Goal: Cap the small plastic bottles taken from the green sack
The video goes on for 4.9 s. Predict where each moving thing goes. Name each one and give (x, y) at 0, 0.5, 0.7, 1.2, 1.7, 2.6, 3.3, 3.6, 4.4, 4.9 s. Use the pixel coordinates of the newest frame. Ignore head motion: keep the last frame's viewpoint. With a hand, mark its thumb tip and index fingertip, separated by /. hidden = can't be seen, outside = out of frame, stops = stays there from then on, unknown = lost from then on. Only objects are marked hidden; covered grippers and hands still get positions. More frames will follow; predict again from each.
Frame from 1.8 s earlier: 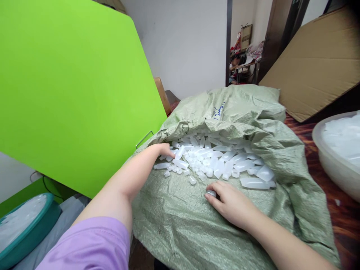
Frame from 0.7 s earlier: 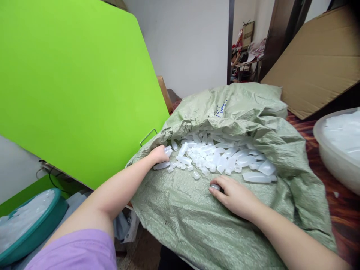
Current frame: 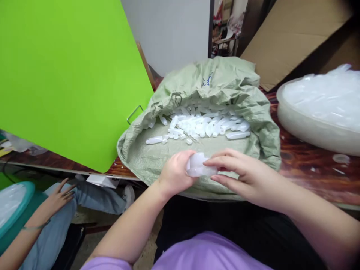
bunch of small white plastic bottles: (198, 165) (214, 173) (215, 173) (217, 173) (217, 171) (217, 172) (217, 172) (218, 171) (216, 172) (222, 174)
small translucent bottle cap: (212, 170) (221, 180) (221, 178) (221, 180) (221, 178) (222, 181) (224, 180) (223, 181) (221, 181) (230, 184)
left hand: (198, 171)/(195, 155) (211, 178)/(213, 166) (211, 179)/(213, 166) (210, 180)/(212, 164) (209, 180)/(211, 164) (209, 181)/(213, 164) (211, 181)/(212, 165) (212, 181)/(213, 164) (213, 181)/(213, 166) (218, 182)/(215, 171)
right hand: (215, 175)/(204, 165) (233, 191)/(217, 184) (231, 189)/(217, 183) (220, 177)/(227, 188) (223, 179)/(221, 176) (226, 186)/(219, 183) (221, 186)/(219, 180) (219, 185)/(221, 182) (217, 185)/(214, 177) (224, 190)/(222, 181)

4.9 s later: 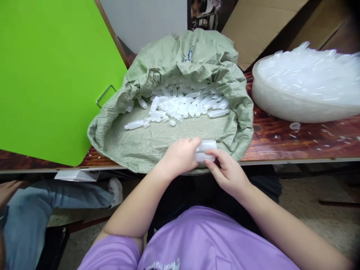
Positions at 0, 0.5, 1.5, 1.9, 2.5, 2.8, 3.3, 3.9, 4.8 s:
bunch of small white plastic bottles: (204, 151) (210, 147) (200, 149) (180, 157) (194, 164) (199, 167) (196, 168) (195, 166) (183, 172)
small translucent bottle cap: (211, 157) (232, 191) hidden hidden hidden hidden hidden hidden hidden
small translucent bottle cap: hidden hidden hidden (205, 124) (215, 165) (220, 170) (219, 170) (219, 165) (202, 168)
left hand: (201, 158)/(198, 149) (201, 155)/(200, 146) (202, 154)/(205, 134) (177, 144)/(179, 142) (195, 152)/(191, 149) (203, 156)/(195, 154) (201, 157)/(195, 155) (201, 160)/(194, 157) (193, 171)/(186, 168)
right hand: (206, 163)/(204, 156) (232, 191)/(225, 186) (203, 111)/(201, 108) (203, 128)/(197, 124) (223, 173)/(209, 169) (219, 168)/(218, 169) (229, 181)/(215, 180) (219, 171)/(215, 161) (199, 158)/(205, 176)

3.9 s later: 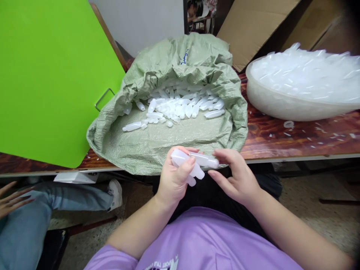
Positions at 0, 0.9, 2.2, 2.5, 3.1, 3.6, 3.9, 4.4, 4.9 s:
bunch of small white plastic bottles: (190, 164) (178, 170) (204, 176) (210, 178) (198, 170) (194, 169) (197, 174) (199, 176) (191, 173)
small translucent bottle cap: (214, 163) (198, 167) hidden hidden hidden hidden hidden hidden hidden
small translucent bottle cap: hidden hidden (241, 179) (258, 169) (294, 147) (225, 170) (222, 176) (222, 174) (216, 175)
left hand: (195, 158)/(189, 155) (188, 170)/(181, 166) (211, 183)/(210, 168) (213, 188)/(221, 175) (200, 177)/(199, 161) (197, 163)/(191, 160) (200, 164)/(195, 166) (205, 183)/(203, 170) (194, 173)/(189, 162)
right hand: (213, 169)/(210, 159) (194, 157)/(201, 174) (227, 182)/(224, 179) (227, 180)/(225, 180) (276, 141)/(278, 128) (221, 178)/(220, 169) (218, 185)/(217, 175) (226, 172)/(220, 157) (217, 180)/(211, 168)

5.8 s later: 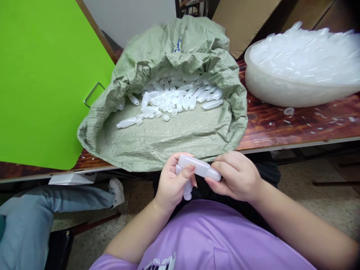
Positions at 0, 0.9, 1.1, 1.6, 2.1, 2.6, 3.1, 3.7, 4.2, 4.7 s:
small white plastic bottle: hidden hidden (197, 180) (172, 163) (185, 163) (195, 170) (199, 172) (205, 177) (206, 180) (202, 175)
small translucent bottle cap: (166, 117) (166, 117) (166, 115) (204, 160) (204, 171) (217, 175) (218, 174) (227, 182) (220, 178) hidden
left hand: (194, 167)/(190, 160) (208, 184)/(216, 173) (205, 190)/(210, 174) (178, 164)/(165, 156) (193, 156)/(181, 156) (202, 168)/(204, 169) (209, 178)/(212, 168) (215, 182)/(215, 173) (217, 183)/(220, 173) (204, 186)/(208, 171)
right hand: (208, 178)/(212, 175) (173, 125)/(174, 122) (164, 121)/(166, 117) (204, 167)/(203, 160) (211, 174)/(204, 177) (220, 172)/(220, 182) (221, 173)/(219, 177) (218, 181)/(220, 175) (219, 165)/(223, 180) (193, 123)/(191, 122)

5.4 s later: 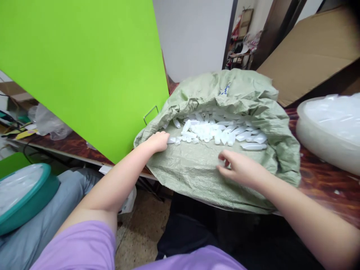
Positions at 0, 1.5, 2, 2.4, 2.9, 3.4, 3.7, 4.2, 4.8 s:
bunch of small white plastic bottles: (170, 140) (190, 131) (189, 130) (192, 126) (238, 230) (237, 249) (233, 240) (235, 240) (230, 243)
small translucent bottle cap: (223, 163) (243, 181) (246, 181) (259, 172) (264, 229) (249, 241) (246, 238) (245, 235) (236, 234)
left hand: (165, 143)/(169, 139) (188, 136)/(192, 133) (186, 139)/(189, 130) (190, 133)/(193, 123) (240, 250)/(248, 232) outside/(239, 257) (232, 263)/(234, 248) (232, 260)/(237, 247) (225, 261)/(228, 246)
right hand: (219, 165)/(221, 163) (243, 183)/(237, 175) (244, 183)/(239, 175) (256, 176)/(252, 162) (266, 240)/(252, 222) (246, 245)/(245, 244) (249, 247)/(238, 232) (248, 247)/(239, 234) (240, 243)/(233, 230)

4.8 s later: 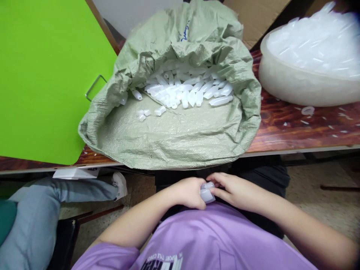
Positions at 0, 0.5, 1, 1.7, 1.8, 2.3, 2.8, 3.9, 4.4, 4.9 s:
bunch of small white plastic bottles: (206, 194) (211, 199) (201, 185) (202, 176) (204, 175) (205, 174) (204, 177) (203, 176) (204, 176) (205, 172)
small translucent bottle cap: (210, 185) (217, 197) hidden hidden hidden hidden hidden hidden hidden hidden
small translucent bottle cap: hidden hidden hidden (231, 181) (228, 182) (216, 173) (213, 179) (212, 175) (216, 176) (215, 170)
left hand: (203, 208)/(205, 196) (208, 214)/(218, 202) (210, 185)/(210, 179) (199, 169)/(201, 166) (201, 169)/(202, 164) (203, 166)/(204, 163) (205, 169)/(204, 168) (203, 167)/(201, 167) (200, 166)/(199, 168) (201, 166)/(199, 164)
right hand: (213, 191)/(208, 183) (182, 106)/(176, 106) (177, 110)/(174, 107) (233, 186)/(221, 174) (227, 187)/(223, 179) (222, 181)/(213, 176) (224, 191)/(212, 189) (211, 175)/(215, 181) (210, 179)/(215, 174) (214, 178)/(216, 170)

